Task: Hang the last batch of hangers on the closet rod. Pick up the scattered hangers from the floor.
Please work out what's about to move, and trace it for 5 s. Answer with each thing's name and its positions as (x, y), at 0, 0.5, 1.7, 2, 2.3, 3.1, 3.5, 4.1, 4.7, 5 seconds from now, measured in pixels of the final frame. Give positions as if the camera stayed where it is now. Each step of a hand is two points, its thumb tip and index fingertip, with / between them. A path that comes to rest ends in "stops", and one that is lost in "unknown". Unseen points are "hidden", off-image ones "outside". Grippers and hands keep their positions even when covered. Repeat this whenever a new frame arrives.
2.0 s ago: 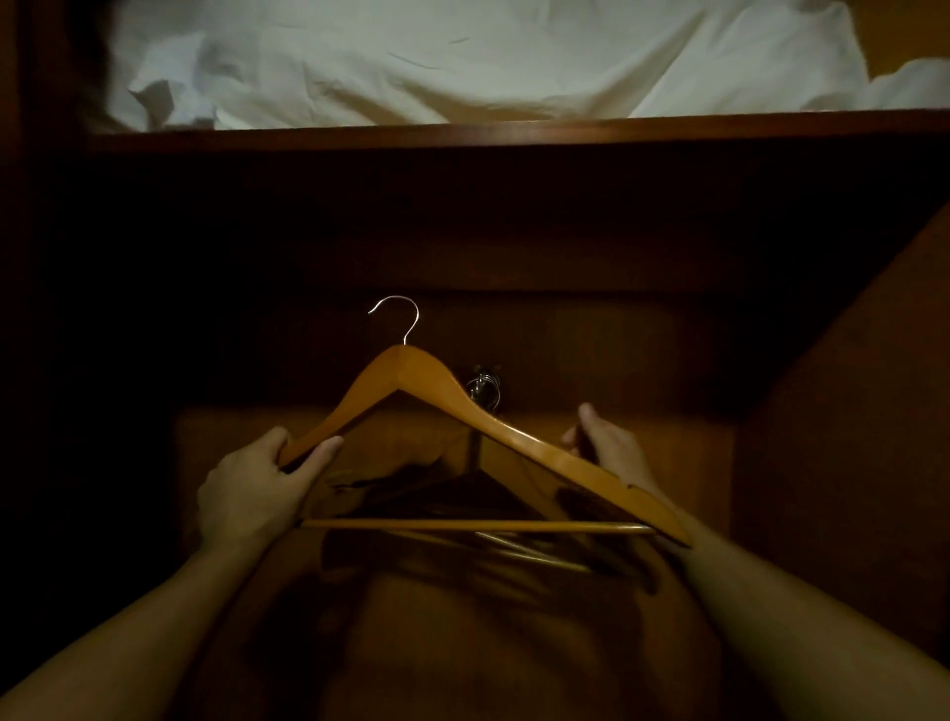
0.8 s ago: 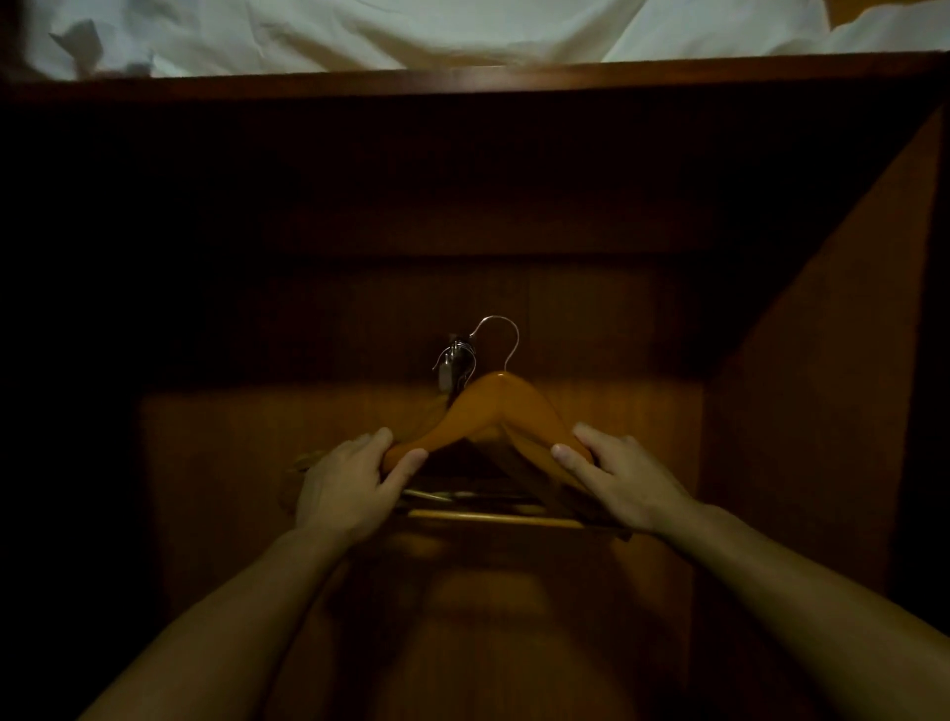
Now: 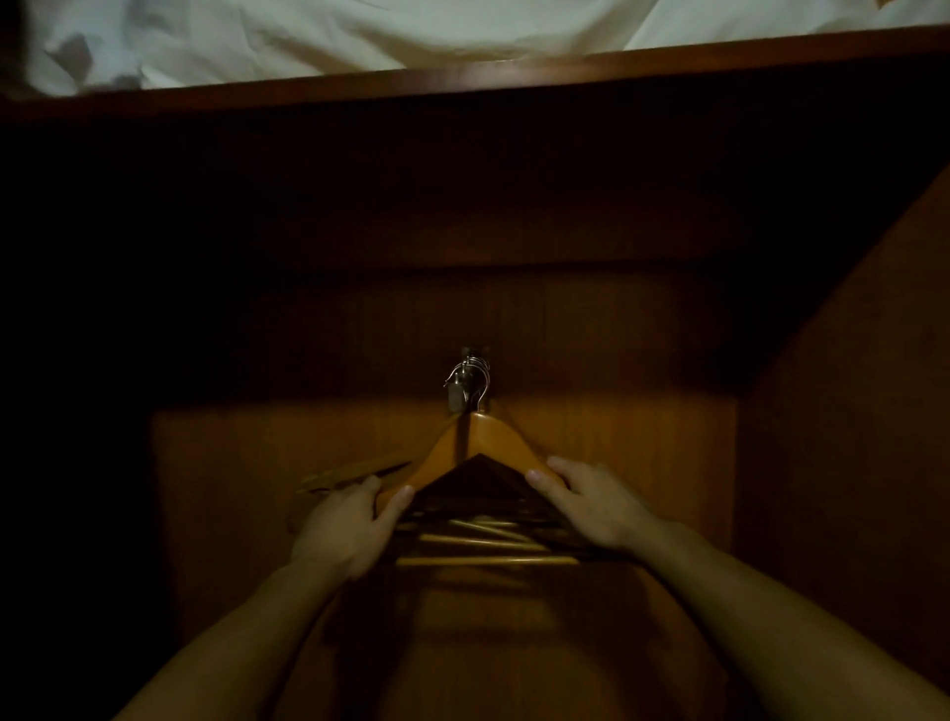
left hand: (407, 483)/(390, 496) (371, 491)/(337, 499) unknown
right hand: (530, 466)/(537, 493) (505, 505)/(523, 474) unknown

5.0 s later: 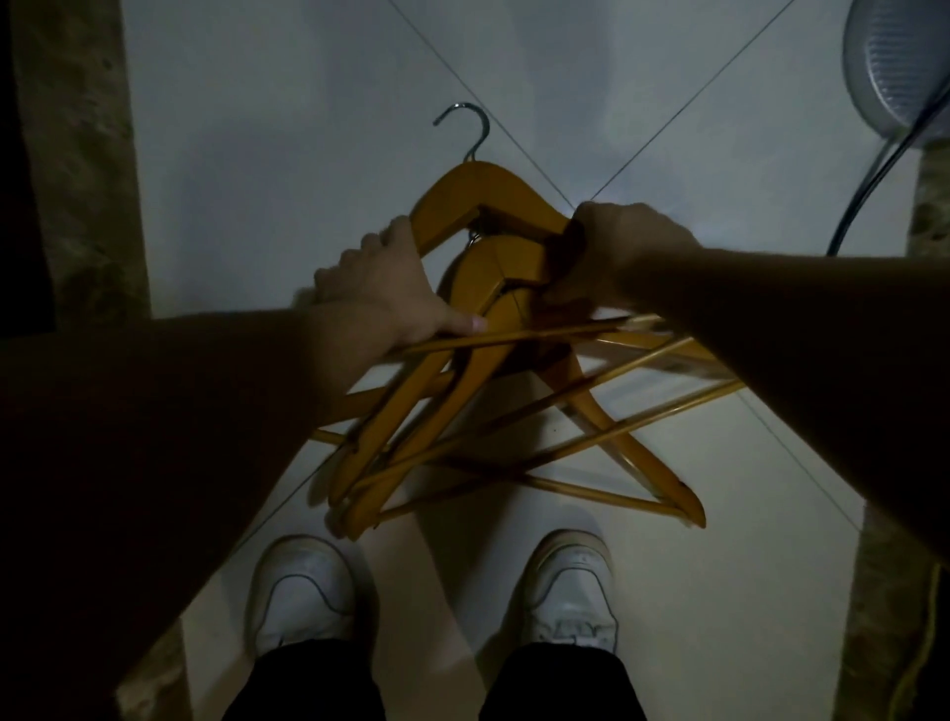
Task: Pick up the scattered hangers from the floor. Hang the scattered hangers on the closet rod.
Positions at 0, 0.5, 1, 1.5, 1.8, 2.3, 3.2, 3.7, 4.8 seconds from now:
wooden hanger: (478, 190) (505, 229) outside hidden hidden hidden hidden hidden hidden
wooden hanger: (500, 260) (509, 273) (525, 121) hidden hidden hidden hidden hidden hidden
left hand: (483, 327)/(401, 224) (474, 337)/(436, 287) (337, 311)/(278, 191) unknown
right hand: (543, 300)/(572, 249) (556, 290)/(592, 271) (663, 189)/(746, 146) unknown

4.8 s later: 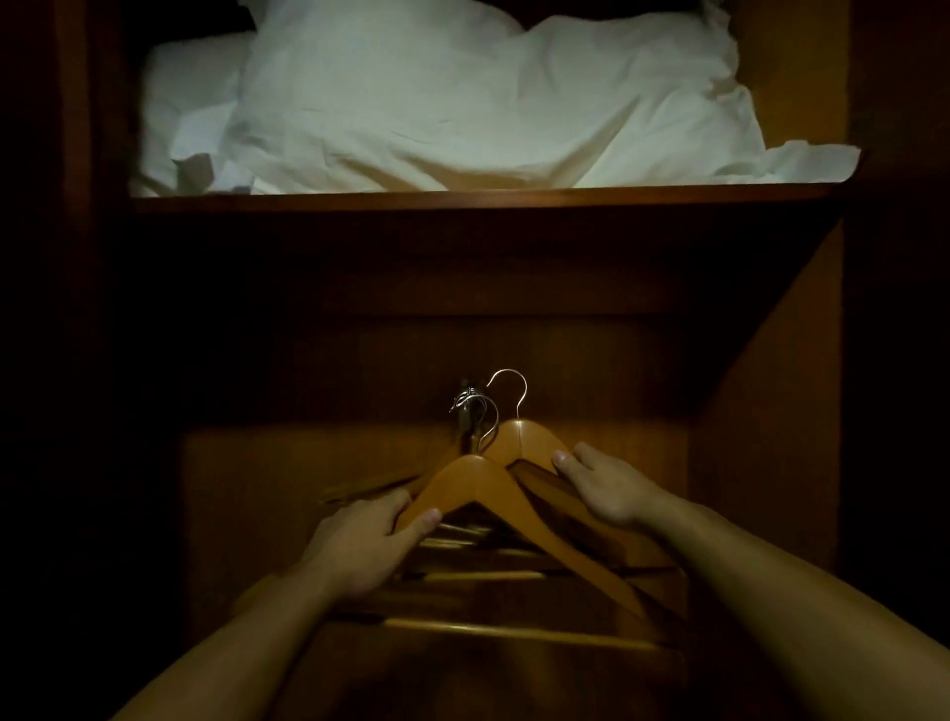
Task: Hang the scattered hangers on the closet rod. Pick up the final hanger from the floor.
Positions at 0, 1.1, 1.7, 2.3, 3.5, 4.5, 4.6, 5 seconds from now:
wooden hanger: (521, 443) (493, 451) (487, 448) (487, 448) hidden hidden hidden hidden
left hand: (437, 509)/(415, 529) (441, 496)/(422, 516) (435, 482)/(422, 508) (429, 484)/(407, 491) outside unknown
right hand: (554, 449)/(559, 469) (510, 447)/(514, 460) (490, 462)/(502, 474) (485, 473)/(511, 489) outside/(309, 720) unknown

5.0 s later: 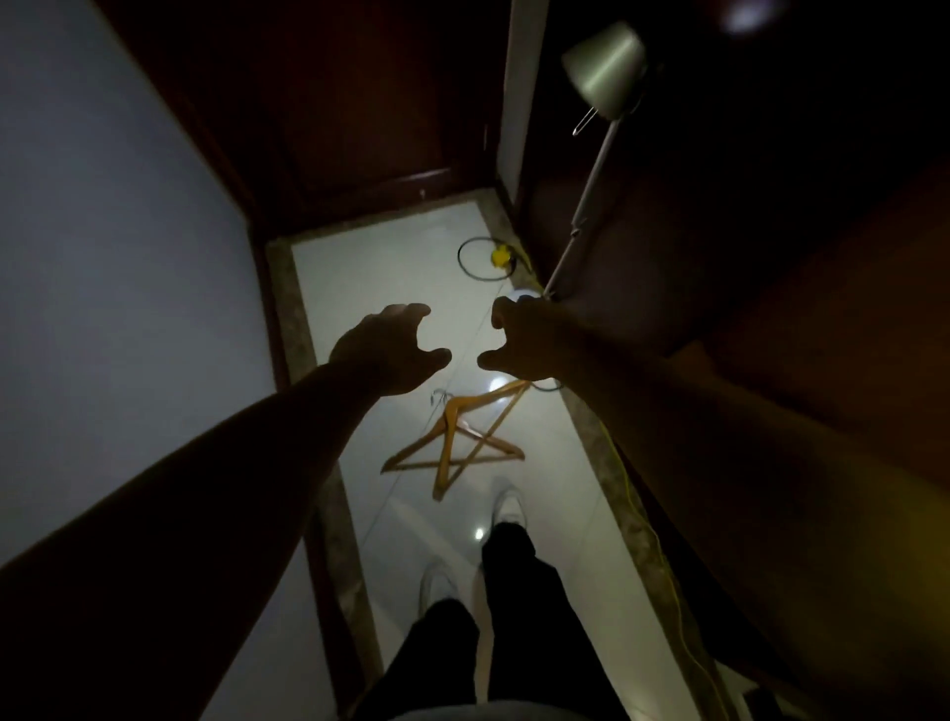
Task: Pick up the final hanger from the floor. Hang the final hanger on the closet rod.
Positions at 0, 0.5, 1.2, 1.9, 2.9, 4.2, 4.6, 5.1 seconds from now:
wooden hanger: (454, 406) (454, 406) (454, 402) (452, 416) (452, 383) outside hidden hidden
wooden hanger: (451, 424) (451, 424) (446, 414) (455, 420) (455, 390) outside hidden hidden
left hand: (450, 350)/(423, 305) (443, 396)/(423, 382) (449, 430)/(431, 414) (441, 433)/(433, 422) (434, 404)/(428, 395) outside unknown
right hand: (478, 358)/(500, 321) (481, 399)/(491, 381) (460, 407)/(463, 389) (452, 421)/(466, 414) (458, 399)/(468, 381) outside unknown

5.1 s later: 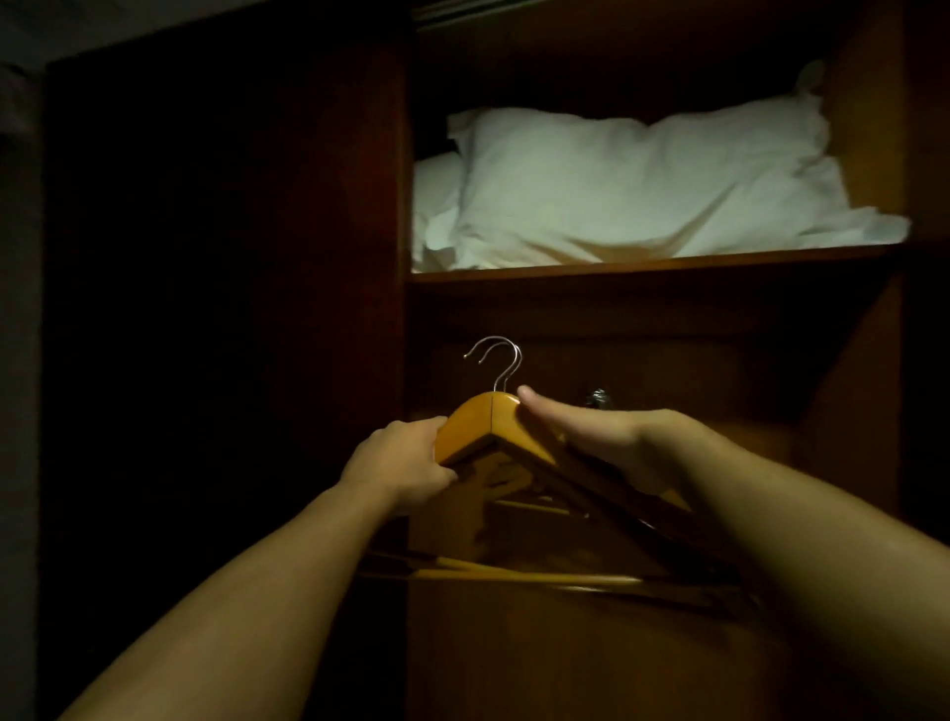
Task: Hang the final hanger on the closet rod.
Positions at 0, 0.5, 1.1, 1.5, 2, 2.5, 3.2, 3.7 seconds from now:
wooden hanger: (493, 418) (633, 463) (612, 467) (605, 461) (607, 458) (609, 433) (599, 453) (602, 454)
wooden hanger: (506, 433) (650, 469) (624, 426) (611, 433) stops
left hand: (457, 465)/(456, 449) (617, 504)/(602, 475) (590, 495)/(585, 488) (588, 491)/(582, 480) (592, 485)/(584, 478) (585, 464)/(584, 460) (576, 481)/(573, 471) (577, 464)/(563, 456)
right hand: (520, 394)/(536, 482) (667, 438)/(681, 527) (632, 428)/(650, 461) (617, 438)/(636, 460) (618, 445)/(633, 472) (624, 423)/(634, 445) (612, 455)/(625, 462) (642, 478)/(666, 484)

